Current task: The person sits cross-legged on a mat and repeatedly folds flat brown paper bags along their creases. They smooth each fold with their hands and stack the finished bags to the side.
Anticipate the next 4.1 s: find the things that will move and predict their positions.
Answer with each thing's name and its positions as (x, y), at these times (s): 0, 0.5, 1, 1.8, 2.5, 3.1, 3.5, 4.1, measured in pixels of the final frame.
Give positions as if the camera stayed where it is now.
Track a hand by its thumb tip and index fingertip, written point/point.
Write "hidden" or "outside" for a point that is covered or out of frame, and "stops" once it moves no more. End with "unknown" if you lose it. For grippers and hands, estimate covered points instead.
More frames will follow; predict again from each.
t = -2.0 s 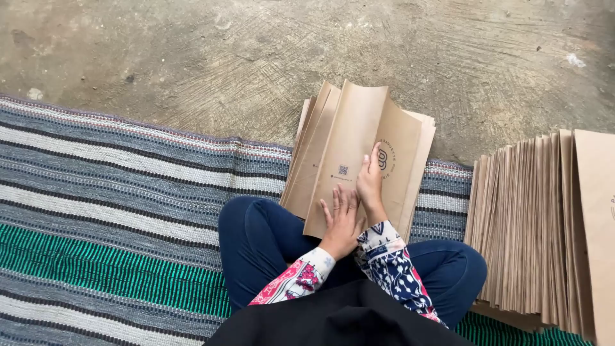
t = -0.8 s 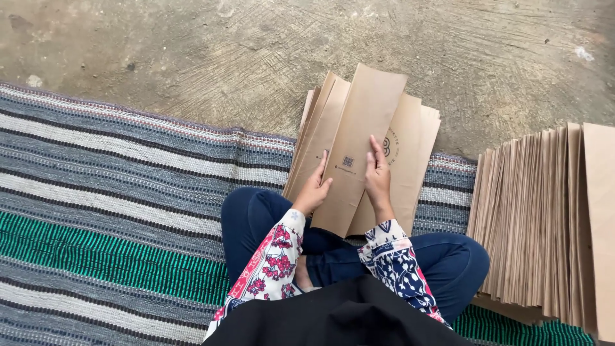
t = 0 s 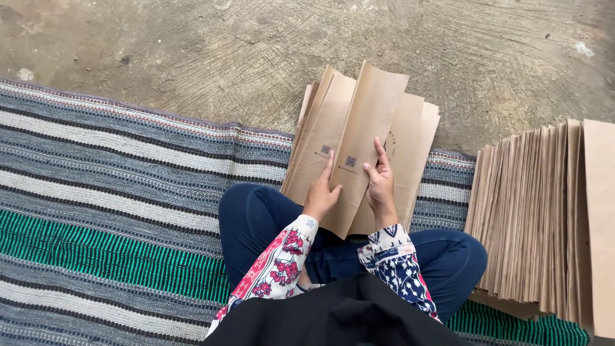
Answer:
left hand: (341, 187)/(332, 151) (345, 186)/(344, 156) (355, 205)/(346, 160) (323, 194)/(316, 164) (326, 187)/(318, 170) (321, 184)/(312, 184) (319, 184)/(309, 185) (321, 182)/(303, 193)
right hand: (362, 166)/(377, 138) (357, 165)/(371, 137) (349, 157)/(360, 133) (319, 154)/(325, 125) (333, 147)/(343, 128) (336, 151)/(336, 129) stops

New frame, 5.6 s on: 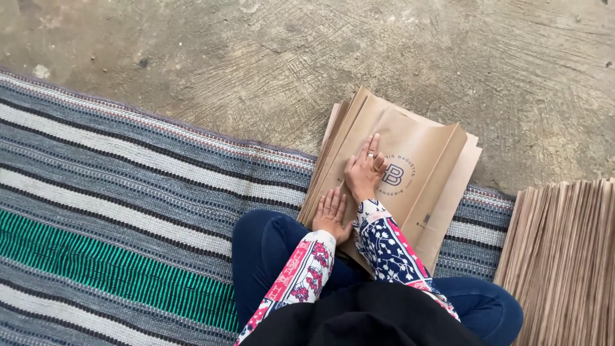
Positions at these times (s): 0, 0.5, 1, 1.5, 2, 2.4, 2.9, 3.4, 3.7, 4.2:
left hand: (356, 221)/(345, 195) (357, 222)/(346, 196) (357, 222)/(345, 196) (356, 222)/(345, 196) (357, 221)/(347, 196) (357, 222)/(346, 196) (359, 226)/(347, 196) (356, 229)/(346, 200) (351, 231)/(344, 204) (334, 246)/(327, 231)
right hand: (351, 158)/(369, 137) (360, 138)/(376, 123) (373, 123)/(385, 108) (373, 117)/(384, 104) (359, 150)/(368, 135) (376, 117)/(387, 103) (360, 143)/(373, 128) (347, 167)/(358, 149) (339, 180)/(351, 161) (332, 195)/(351, 172)

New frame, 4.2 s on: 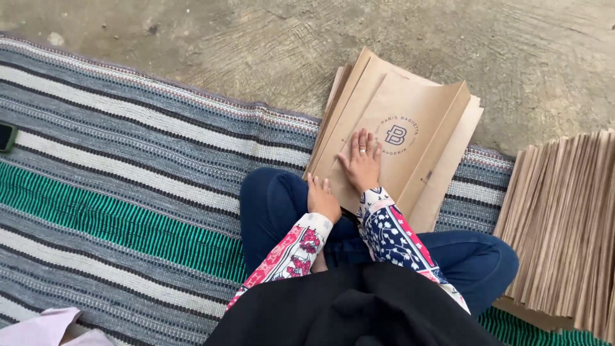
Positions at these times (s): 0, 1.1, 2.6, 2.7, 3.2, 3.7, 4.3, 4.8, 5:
brown paper bag with printed logo: (396, 143) (396, 131) (395, 131) (395, 131) (395, 133) (395, 131) (392, 128) (393, 140) (393, 137)
left hand: (337, 200)/(331, 188) (324, 177)/(327, 182) (334, 182)/(327, 173) (336, 181)/(329, 172) (344, 191)/(355, 159) (351, 207)/(345, 177) (352, 203)/(349, 166) (346, 207)/(349, 174) (352, 214)/(353, 169)
right hand: (336, 154)/(354, 131) (334, 160)/(349, 132) (332, 187)/(350, 137) (333, 186)/(350, 138) (351, 176)/(350, 136) (342, 140)/(355, 122) (358, 82)/(371, 69) (335, 167)/(346, 151) (416, 207)/(412, 195)

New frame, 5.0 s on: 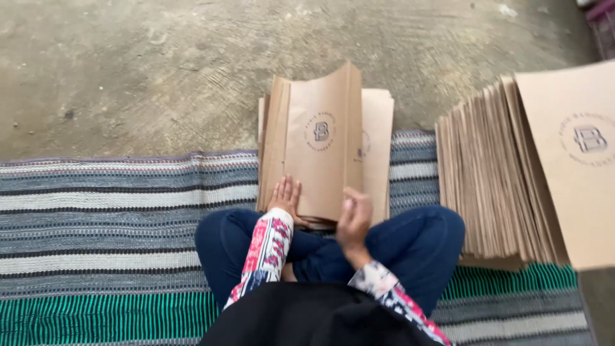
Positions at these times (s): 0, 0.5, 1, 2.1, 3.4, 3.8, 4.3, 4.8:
brown paper bag with printed logo: (322, 144) (320, 143) (323, 154) (313, 152) (313, 153) (313, 151) stops
left hand: (309, 225)/(299, 184) (323, 191)/(308, 170) (316, 193)/(307, 170) (301, 195)/(299, 176) (325, 207)/(326, 189) (339, 226)/(342, 194) (334, 216)/(341, 196) (333, 216)/(339, 194)
right hand: (351, 200)/(345, 191) (341, 187)/(362, 181) (339, 206)/(346, 191) (328, 219)/(339, 191) (341, 204)/(344, 191) (340, 205)/(339, 194) (343, 198)/(345, 186) (340, 182)/(345, 172)

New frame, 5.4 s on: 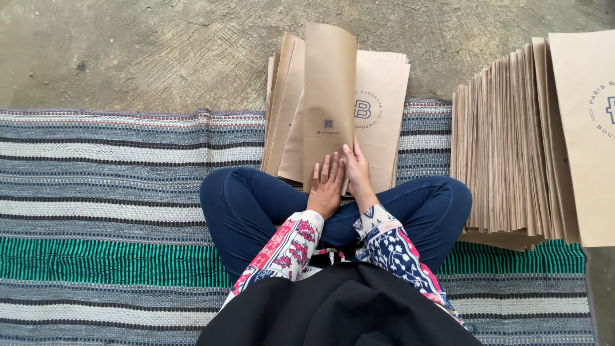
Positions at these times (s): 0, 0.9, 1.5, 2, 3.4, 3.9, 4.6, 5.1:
right hand: (347, 145)/(356, 134) (353, 132)/(353, 127) (353, 111)/(353, 109) (352, 95)/(357, 92) (355, 78)/(356, 77) (357, 67)/(368, 61) (359, 71)/(365, 64) (359, 58)/(367, 53)

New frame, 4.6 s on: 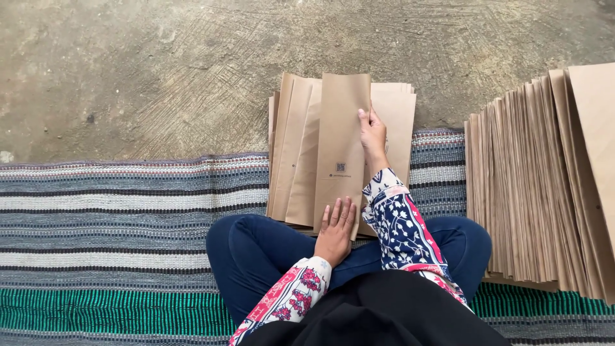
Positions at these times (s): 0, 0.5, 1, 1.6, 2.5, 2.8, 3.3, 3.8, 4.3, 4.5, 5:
left hand: (345, 236)/(355, 204) (344, 235)/(355, 203) (344, 234)/(356, 202) (344, 232)/(361, 204) (353, 228)/(365, 208) (370, 229)/(363, 192) (345, 196)/(343, 168) (352, 205)/(352, 170) (363, 205)/(354, 172) (366, 228)/(359, 190) (364, 227)/(361, 200)
right hand: (363, 110)/(369, 101) (363, 95)/(370, 88) (370, 85)/(373, 82) (376, 80)/(375, 78) (366, 151)/(370, 149) (358, 164)/(365, 156) (354, 167)/(365, 156) (352, 169)/(366, 158) (361, 160)/(366, 160) (361, 158)/(366, 159) (368, 162)/(377, 152)

